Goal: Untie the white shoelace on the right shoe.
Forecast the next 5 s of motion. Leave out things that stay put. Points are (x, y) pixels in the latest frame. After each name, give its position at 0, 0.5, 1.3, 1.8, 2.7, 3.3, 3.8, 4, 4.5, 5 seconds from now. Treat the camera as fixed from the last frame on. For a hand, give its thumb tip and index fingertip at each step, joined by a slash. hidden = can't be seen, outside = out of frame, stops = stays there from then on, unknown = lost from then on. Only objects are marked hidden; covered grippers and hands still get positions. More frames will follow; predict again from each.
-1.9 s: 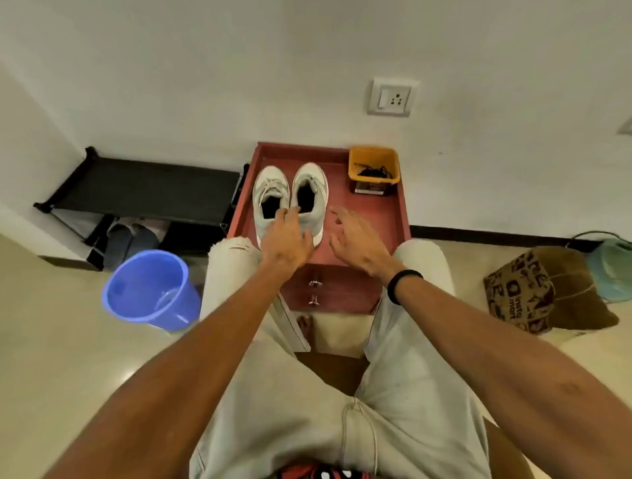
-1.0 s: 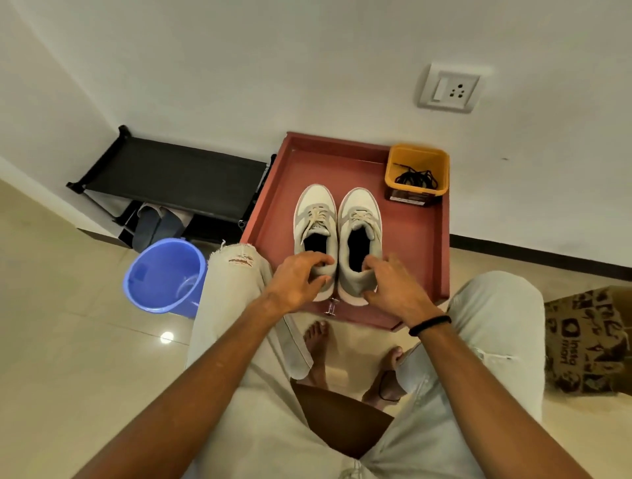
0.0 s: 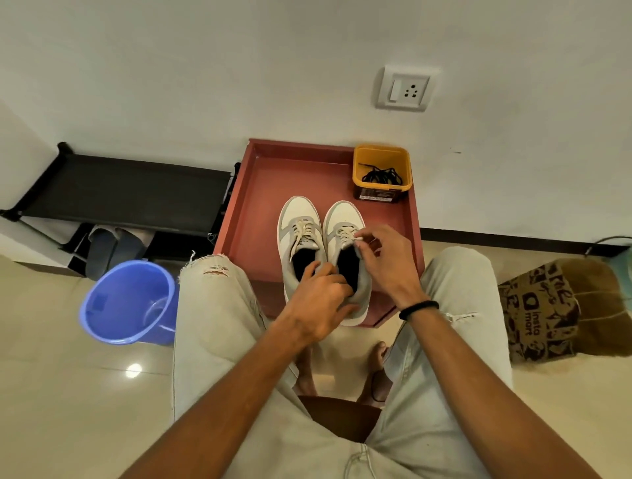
white and grey sneaker: (301, 243) (301, 243) (301, 243) (301, 243) (301, 243) (293, 228) (276, 218) stops
white and grey sneaker: (347, 255) (349, 264) (348, 265) (349, 266) (349, 265) (347, 265) (347, 264) (347, 265) (338, 273) (359, 266)
white shoelace: (348, 235) (353, 243) (358, 245) (358, 239) (368, 215) (350, 240) (350, 240) (350, 240) (348, 254) (357, 243)
left hand: (356, 304)/(349, 298) (345, 247)/(340, 233) (349, 258)/(349, 244) (348, 259)/(348, 245) (359, 269)/(341, 249) (303, 272)/(306, 243) (367, 257)/(350, 244) (359, 271)/(347, 253) (359, 282)/(345, 269) (370, 268)/(357, 243)
right hand: (357, 242)/(357, 236) (377, 254)/(374, 250) (380, 247)/(379, 248) (387, 211)/(384, 216) (385, 178)/(388, 178) (357, 269)/(362, 252) (357, 264)/(360, 248) (356, 276)/(360, 257) (361, 288)/(354, 274) (373, 266)/(375, 256)

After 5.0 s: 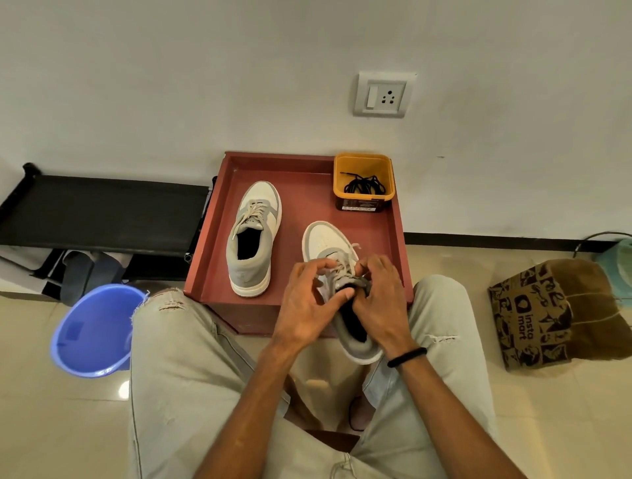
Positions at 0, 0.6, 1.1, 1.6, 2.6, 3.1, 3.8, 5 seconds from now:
white and grey sneaker: (341, 286) (330, 286) (332, 288) (333, 287) (332, 288) (332, 288) (329, 293) (329, 293)
white shoelace: (343, 265) (343, 265) (324, 282) (333, 284) (336, 279) (335, 289) (333, 299) (328, 287)
left hand: (351, 290)/(336, 264) (347, 315)/(303, 265) (353, 301)/(313, 254) (335, 298)/(329, 269) (292, 277)/(280, 278) (322, 281)/(302, 266) (333, 283)/(317, 260) (315, 273)/(308, 281)
right hand: (355, 285)/(357, 275) (332, 254)/(317, 263) (341, 280)/(340, 269) (345, 275)/(341, 270) (425, 261)/(420, 249) (337, 278)/(365, 241) (348, 270)/(375, 253) (325, 303)/(337, 259)

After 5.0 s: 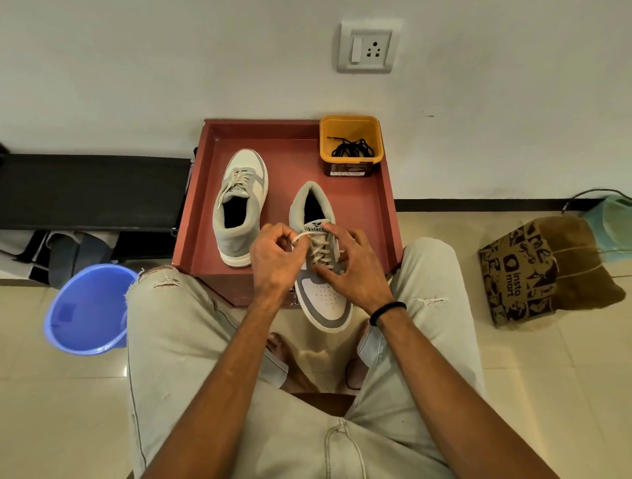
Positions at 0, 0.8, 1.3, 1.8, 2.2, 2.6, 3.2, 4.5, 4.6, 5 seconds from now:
white shoelace: (315, 244) (299, 243) (307, 250) (323, 244) (313, 246) (318, 242) (326, 247) (313, 248) (310, 245) (284, 252)
left hand: (304, 238)/(297, 245) (209, 223)/(222, 223) (289, 239)/(271, 262) (314, 239)/(309, 229) (303, 240)/(304, 228) (302, 239)/(304, 228) (310, 242)/(307, 229) (303, 246)/(297, 253) (292, 239)/(288, 246) (229, 219)/(233, 233)
right hand: (315, 267)/(325, 223) (313, 268)/(326, 225) (315, 243)/(318, 243) (341, 233)/(340, 233) (314, 239)/(311, 228) (337, 218)/(336, 218) (368, 220)/(366, 212) (315, 269)/(327, 228) stops

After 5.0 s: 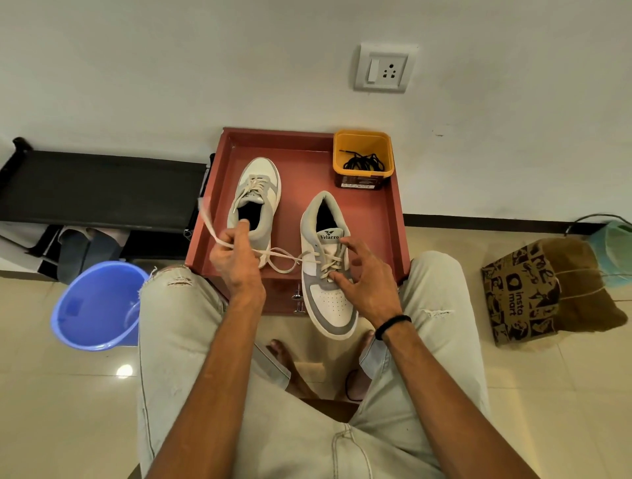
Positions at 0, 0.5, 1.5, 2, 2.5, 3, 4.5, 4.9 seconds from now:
white shoelace: (296, 257) (312, 259) (332, 260) (331, 259) (336, 264) (332, 263) (349, 269) (333, 265)
left hand: (246, 223)/(249, 236) (289, 247)/(269, 267) (325, 257)/(322, 246) (323, 257)/(321, 246) (323, 258)/(321, 246) (321, 258)/(320, 240) (323, 260)/(327, 247) (335, 265)/(329, 261)
right hand: (328, 275)/(342, 239) (331, 262)/(328, 258) (333, 255)/(339, 241) (347, 247)/(347, 245) (351, 245)/(352, 240) (340, 252)/(342, 253) (381, 244)/(385, 234) (334, 276)/(333, 242)

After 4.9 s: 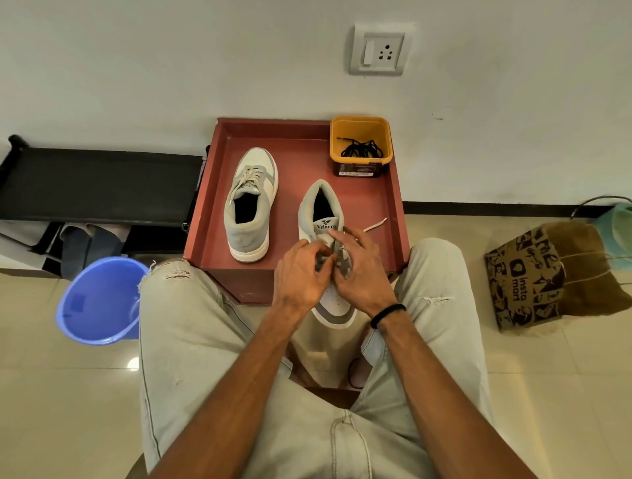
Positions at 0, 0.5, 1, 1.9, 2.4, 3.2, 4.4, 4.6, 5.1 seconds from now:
white shoelace: (331, 255) (324, 254) (312, 247) (295, 245) (321, 251) (323, 257) (341, 248) (341, 248) (322, 254)
left hand: (332, 254)/(327, 251) (325, 259)/(317, 262) (295, 236)/(286, 225) (227, 215)/(238, 221) (322, 248)/(312, 238) (322, 249)/(322, 241) stops
right hand: (332, 266)/(330, 231) (327, 261)/(339, 228) (327, 261)/(335, 229) (330, 259)/(336, 229) (331, 259)/(335, 230) (333, 249)/(333, 250) (365, 233)/(364, 233) (370, 230)/(366, 231) (328, 255)/(327, 248)

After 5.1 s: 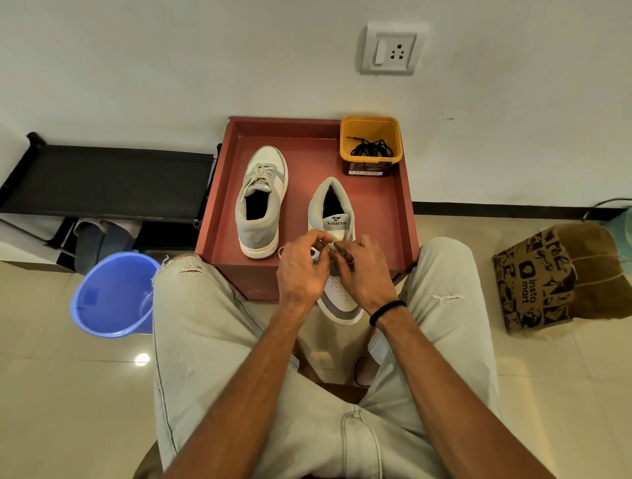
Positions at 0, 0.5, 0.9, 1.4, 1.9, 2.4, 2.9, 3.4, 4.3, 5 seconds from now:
white shoelace: (332, 251) (351, 245) (345, 253) (342, 248) (342, 257) (338, 255) (319, 244) (337, 247) (308, 246) (340, 250)
left hand: (329, 247)/(332, 239) (331, 248)/(331, 239) (330, 248)/(332, 238) (330, 248)/(331, 239) (345, 255)/(342, 252) (332, 249)/(326, 264) (302, 235)/(285, 227) (327, 241)/(325, 239) (272, 225)/(257, 217) (326, 247)/(327, 240)
right hand: (338, 252)/(337, 245) (375, 233)/(372, 232) (365, 235)/(360, 234) (355, 239)/(352, 243) (352, 260)/(355, 217) (329, 268)/(343, 233) (329, 266)/(345, 232) (332, 267)/(345, 233) (331, 266)/(339, 238) (352, 245)/(350, 247)

